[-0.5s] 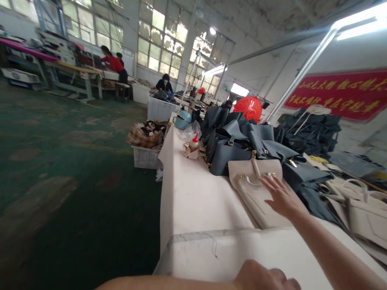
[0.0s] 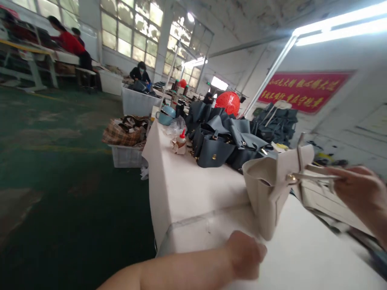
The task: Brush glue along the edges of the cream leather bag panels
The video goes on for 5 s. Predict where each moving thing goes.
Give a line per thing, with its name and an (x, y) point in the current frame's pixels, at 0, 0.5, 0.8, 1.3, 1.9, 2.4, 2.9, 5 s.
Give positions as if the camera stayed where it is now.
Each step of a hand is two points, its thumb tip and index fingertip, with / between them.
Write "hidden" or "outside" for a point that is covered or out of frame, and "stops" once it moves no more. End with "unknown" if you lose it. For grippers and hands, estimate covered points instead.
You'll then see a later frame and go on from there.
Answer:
cream leather handbag: (267, 235) outside hidden hidden hidden hidden hidden hidden
left hand: (254, 266)/(257, 260) (260, 257)/(270, 258) (259, 255)/(266, 256) (296, 289)/(295, 271) unknown

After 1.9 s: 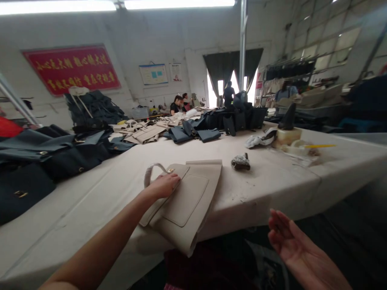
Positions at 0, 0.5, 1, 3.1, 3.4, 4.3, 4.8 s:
cream leather handbag: (184, 201) (185, 200) (197, 168) (238, 165) (239, 168) (241, 166) (240, 172)
yellow-handled glue brush: (317, 147) (317, 147) (317, 147) hidden hidden (360, 168) (332, 175)
left hand: (170, 185)/(181, 183) (167, 189)/(171, 190) (175, 152)/(173, 151) (220, 151)/(222, 150) (219, 151)/(222, 149) (217, 151)/(220, 146) (218, 155)/(221, 150)

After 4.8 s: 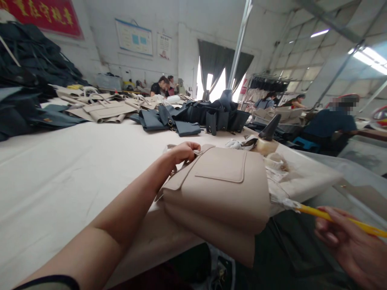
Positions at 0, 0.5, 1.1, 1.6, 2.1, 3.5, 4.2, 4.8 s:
cream leather handbag: (215, 189) (216, 192) (215, 192) (213, 193) (214, 193) (212, 193) (214, 195) (230, 155)
yellow-handled glue brush: (323, 214) (300, 197) (280, 181) (285, 182) (281, 193) (287, 184) (279, 184) (359, 248)
left hand: (191, 160)/(196, 154) (193, 161)/(198, 155) (194, 161)/(200, 155) (193, 161)/(199, 155) (193, 161)/(199, 155) (195, 162)/(199, 156) (196, 162)/(200, 157) (212, 124)/(211, 122)

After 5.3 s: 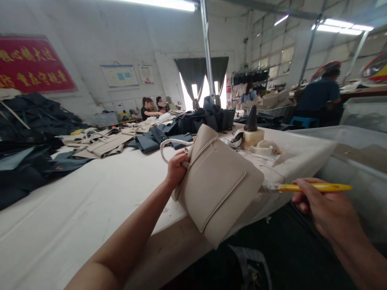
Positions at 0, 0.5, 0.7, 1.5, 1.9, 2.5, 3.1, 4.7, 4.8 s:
cream leather handbag: (216, 184) (215, 182) (211, 183) (214, 182) (214, 185) (217, 186) (217, 188) (209, 188) (209, 190)
yellow-handled glue brush: (305, 188) (262, 177) (254, 189) (260, 195) (257, 197) (263, 202) (262, 199) (327, 239) (305, 222)
left hand: (188, 162)/(183, 167) (186, 165)/(183, 169) (183, 166)/(182, 169) (185, 170)/(186, 171) (186, 171)/(185, 172) (187, 172)/(187, 172) (189, 171)/(186, 173) (189, 185)/(186, 172) (189, 186)/(186, 173)
right hand: (292, 180)/(293, 185) (253, 173)/(257, 187) (251, 181)/(257, 201) (253, 189)/(257, 201) (249, 190)/(255, 207) (258, 193)/(261, 208) (258, 191)/(257, 202) (308, 216)/(303, 221) (296, 211)/(291, 216)

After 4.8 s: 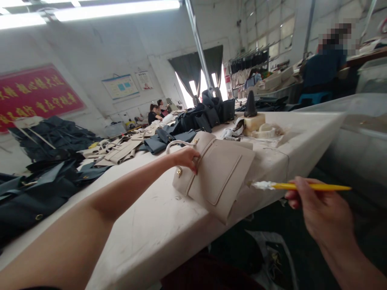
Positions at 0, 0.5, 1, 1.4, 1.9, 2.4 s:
cream leather handbag: (215, 175) (220, 156) (213, 157) (212, 157) (214, 153) (218, 151)
yellow-handled glue brush: (301, 187) (320, 194) (292, 182) (275, 175) (274, 162) (264, 171)
left hand: (196, 174)/(192, 163) (198, 158)/(188, 146) (200, 162)/(187, 164) (199, 164)/(188, 168) (201, 162)/(189, 164) (201, 164)/(189, 165)
right hand: (290, 178)/(290, 186) (318, 184)/(314, 192) unknown

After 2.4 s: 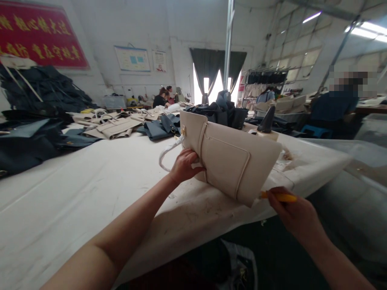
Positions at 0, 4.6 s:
cream leather handbag: (230, 160) (211, 182)
left hand: (207, 168)/(194, 165) (196, 130)/(196, 135)

